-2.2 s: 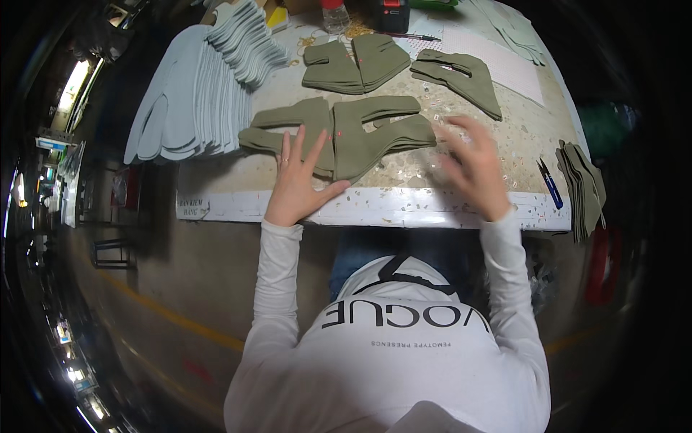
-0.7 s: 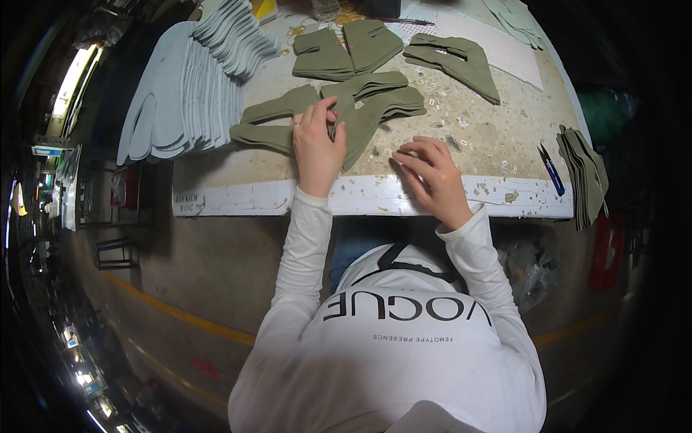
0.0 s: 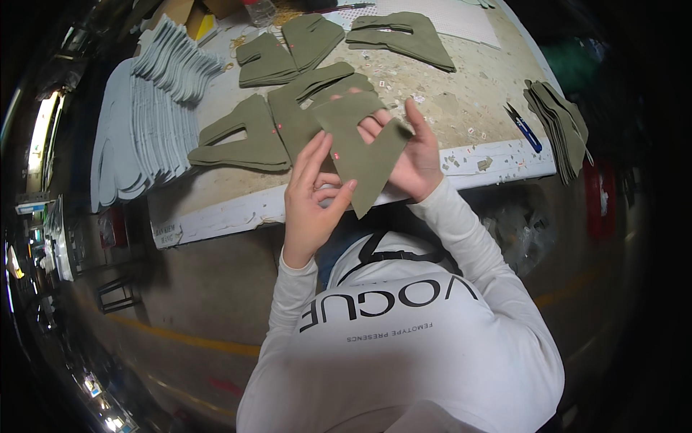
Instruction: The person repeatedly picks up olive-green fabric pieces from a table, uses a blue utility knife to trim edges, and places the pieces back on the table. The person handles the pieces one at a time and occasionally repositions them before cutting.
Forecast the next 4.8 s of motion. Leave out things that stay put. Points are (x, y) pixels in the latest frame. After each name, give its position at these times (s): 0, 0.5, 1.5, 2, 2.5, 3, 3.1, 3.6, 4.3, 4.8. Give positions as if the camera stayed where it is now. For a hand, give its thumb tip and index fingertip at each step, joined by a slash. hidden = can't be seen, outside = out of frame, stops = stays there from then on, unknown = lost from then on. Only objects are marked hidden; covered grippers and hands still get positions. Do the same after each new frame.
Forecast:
blue thread snips: (526, 130) (526, 130) (513, 130) (465, 150) (458, 153) (452, 149) (451, 149) (445, 150) (446, 149) (488, 138)
olive long-pronged fabric piece: (361, 146) (409, 158) (404, 134) (425, 137) (424, 133) (422, 132) (421, 132) (423, 133) (424, 134) (432, 129)
left hand: (351, 182)/(330, 133) (386, 190)/(386, 151) (445, 163)/(444, 149) (424, 140)/(418, 124) (421, 143)/(414, 115) (421, 141)/(413, 114) (421, 140)/(413, 114) (422, 146)/(414, 117) (423, 146)/(411, 114) (427, 140)/(422, 103)
right hand: (409, 97)/(354, 95) (497, 121)/(497, 98) (505, 131)/(512, 116) (473, 144)/(471, 143) (442, 151)/(453, 146) (435, 150)/(450, 146) (435, 150)/(450, 146) (434, 153)/(448, 152) (436, 152)/(451, 155) (470, 132)/(481, 131)

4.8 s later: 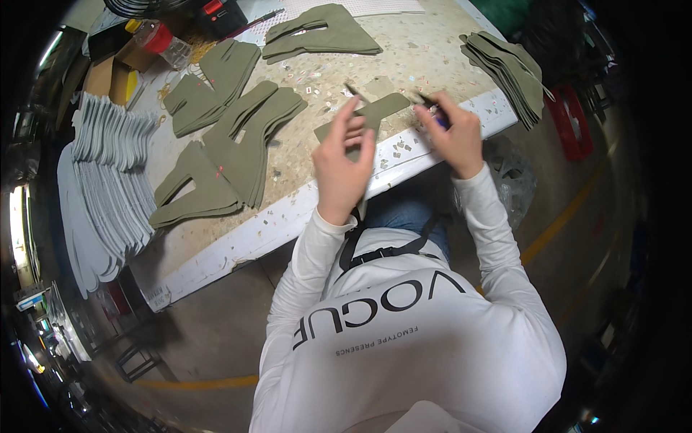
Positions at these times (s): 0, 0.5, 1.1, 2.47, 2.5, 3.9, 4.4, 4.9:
blue thread snips: (435, 109) (459, 94) (441, 109) (408, 132) (414, 128) (379, 167) (400, 137) (476, 98)
olive long-pronged fabric piece: (372, 119) (373, 151) (366, 166) (364, 166) (364, 167) (358, 165) (369, 165) (376, 158)
left hand: (370, 133)/(353, 97) (372, 177)/(365, 153) (375, 108)/(372, 98) (358, 103)/(360, 94) (355, 103)/(357, 94) (354, 176)/(351, 168) (349, 165)/(347, 156) (369, 157)/(364, 118)
right hand: (414, 109)/(425, 104) (439, 96)/(445, 75) (438, 107)/(439, 108) (403, 107)/(398, 121) (410, 103)/(401, 117) (367, 175)/(387, 168) (391, 143)/(399, 145) (459, 91)/(468, 92)

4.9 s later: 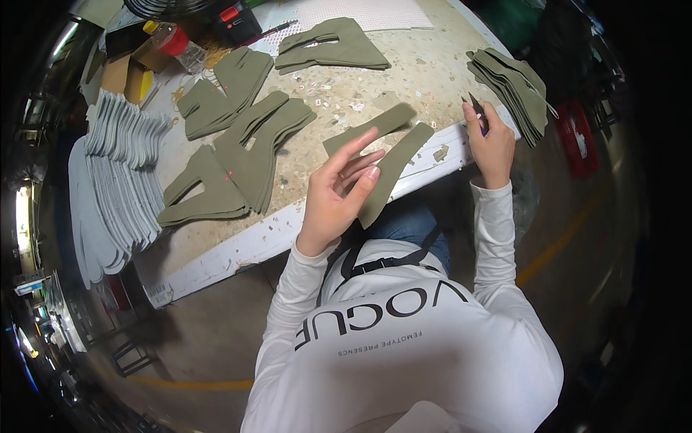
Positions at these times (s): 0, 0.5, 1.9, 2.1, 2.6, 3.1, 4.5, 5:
blue thread snips: (480, 115) (464, 97) (467, 106) stops
olive long-pronged fabric piece: (381, 171) (365, 169) (360, 166) (358, 166) (352, 173) stops
olive long-pronged fabric piece: (211, 189) (211, 189) (319, 183) (321, 184) (319, 193) stops
olive short notched fabric piece: (206, 106) (206, 106) (206, 106) (206, 106) (206, 106) (213, 103) (187, 208) (263, 183)
olive short notched fabric piece: (242, 75) (242, 75) (242, 75) (242, 75) (242, 75) (244, 75) (421, 101) (364, 153)
left hand: (374, 170)/(370, 132) (216, 212)/(214, 206) (353, 234)/(360, 223) (356, 235)/(361, 223) (232, 194)/(232, 185) (200, 121)/(188, 122) (161, 216)/(169, 199) (298, 214)/(294, 193)
right hand: (464, 107)/(473, 108) (451, 93)/(451, 73) (392, 209)/(368, 198) (392, 210)/(368, 200) (395, 174)/(381, 158) (265, 57)/(265, 47) (445, 65)/(428, 56) (397, 159)/(386, 140)

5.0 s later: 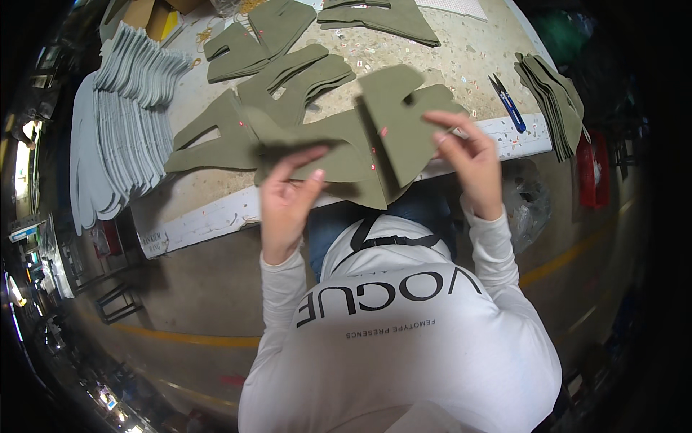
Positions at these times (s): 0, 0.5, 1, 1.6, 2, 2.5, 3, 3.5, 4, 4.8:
olive long-pronged fabric piece: (388, 142) (388, 142) (388, 142) (388, 142) (434, 152) (313, 168) (272, 196) (232, 225) (281, 198) (362, 159)
olive long-pronged fabric piece: (355, 160) (355, 160) (355, 160) (355, 160) (355, 160) (344, 152) (344, 159) (345, 149) hidden hidden
olive short notched fabric piece: (290, 135) (344, 152) (350, 153) (346, 146) (346, 146) (364, 145) (379, 143) (393, 143) (406, 141) (453, 137)
olive short notched fabric piece: (402, 124) (388, 140) (389, 142) (389, 138) (402, 143) (277, 171) (224, 206) (187, 243) (383, 143) (313, 172)
left hand: (321, 176)/(319, 152) (348, 188)/(348, 171) (352, 198)/(345, 172) (324, 188)/(329, 173) (395, 170)/(398, 130) (265, 193)/(259, 157) (203, 235)/(182, 191) (175, 271)/(151, 236) (333, 180)/(345, 115) (283, 192)/(268, 158)
right hand: (434, 139)/(426, 116) (416, 171)/(416, 139) (416, 179)/(415, 147) (406, 196)/(392, 164) (411, 207)/(410, 192) (382, 157)/(373, 150) (387, 158)/(386, 121) (420, 141)/(410, 110) (443, 139)/(441, 121) (499, 132)/(463, 82)

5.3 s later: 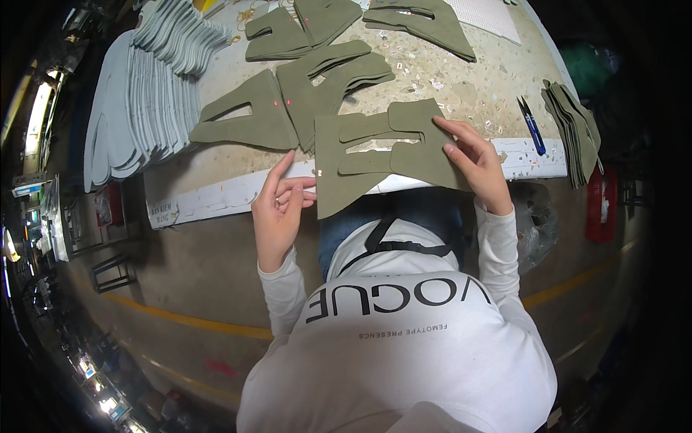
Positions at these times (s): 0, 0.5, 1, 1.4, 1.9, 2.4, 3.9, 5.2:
blue thread snips: (533, 128) (533, 128) (533, 128) (533, 128) (533, 128) (532, 125) (557, 153) (557, 153)
olive long-pronged fabric piece: (362, 162) (400, 158) (412, 141) (414, 125) hidden hidden hidden hidden
olive long-pronged fabric piece: hidden (472, 115) (481, 89) (485, 74) (489, 59) (531, 110) stops
olive short notched fabric piece: (427, 141) (512, 115) (349, 140) (375, 123) (528, 66) hidden hidden hidden
olive short notched fabric piece: (334, 160) (345, 167) (361, 202) hidden hidden hidden hidden hidden
olive long-pronged fabric piece: (308, 93) (308, 93) (308, 93) (308, 93) (308, 93) (308, 93) (308, 93) (338, 108)
left hand: (299, 187)/(290, 154) (326, 194)/(321, 159) (352, 185)/(345, 146) (344, 178)/(332, 132) (313, 169)/(312, 141) (301, 169)/(303, 146) (299, 126)/(285, 118) (339, 125)/(315, 83)
right hand: (444, 145)/(432, 117) (527, 124)/(516, 85) (364, 174)/(351, 143) (383, 166)/(360, 132) (534, 70)/(530, 45) (528, 130)/(535, 125) (490, 117)/(492, 100) (380, 172)/(354, 160)

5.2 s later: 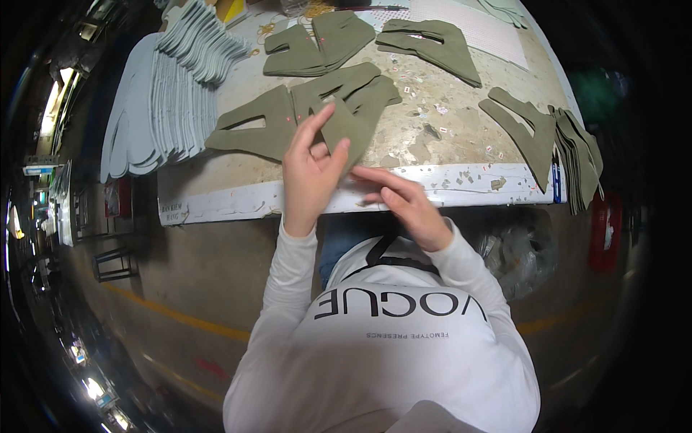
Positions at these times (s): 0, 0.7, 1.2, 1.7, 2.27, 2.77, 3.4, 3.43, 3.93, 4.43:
olive long-pronged fabric piece: (346, 128) (420, 169) (418, 149) (416, 155) (417, 171) (413, 165) (408, 160) (409, 161) (406, 150) (406, 150)
olive long-pronged fabric piece: (272, 123) (272, 123) (272, 123) (272, 123) (272, 123) (272, 123) (272, 123) (272, 123) (336, 160) (365, 165)
left hand: (346, 144)/(326, 102) (408, 201)/(409, 158) (408, 193)/(409, 151) (412, 192)/(408, 150) (414, 193)/(410, 152) (313, 164)/(306, 151) (289, 155)/(284, 148) (286, 152)/(281, 146) (346, 218)/(348, 212) (280, 164)/(311, 131)
right hand: (381, 191)/(357, 178) (513, 144)/(479, 114) (405, 202)/(413, 160) (409, 191)/(425, 145) (513, 174)/(521, 155) (541, 171)/(552, 156) (424, 165)/(422, 148) (424, 166)/(421, 149) (355, 179)/(346, 140) (382, 200)/(380, 148)

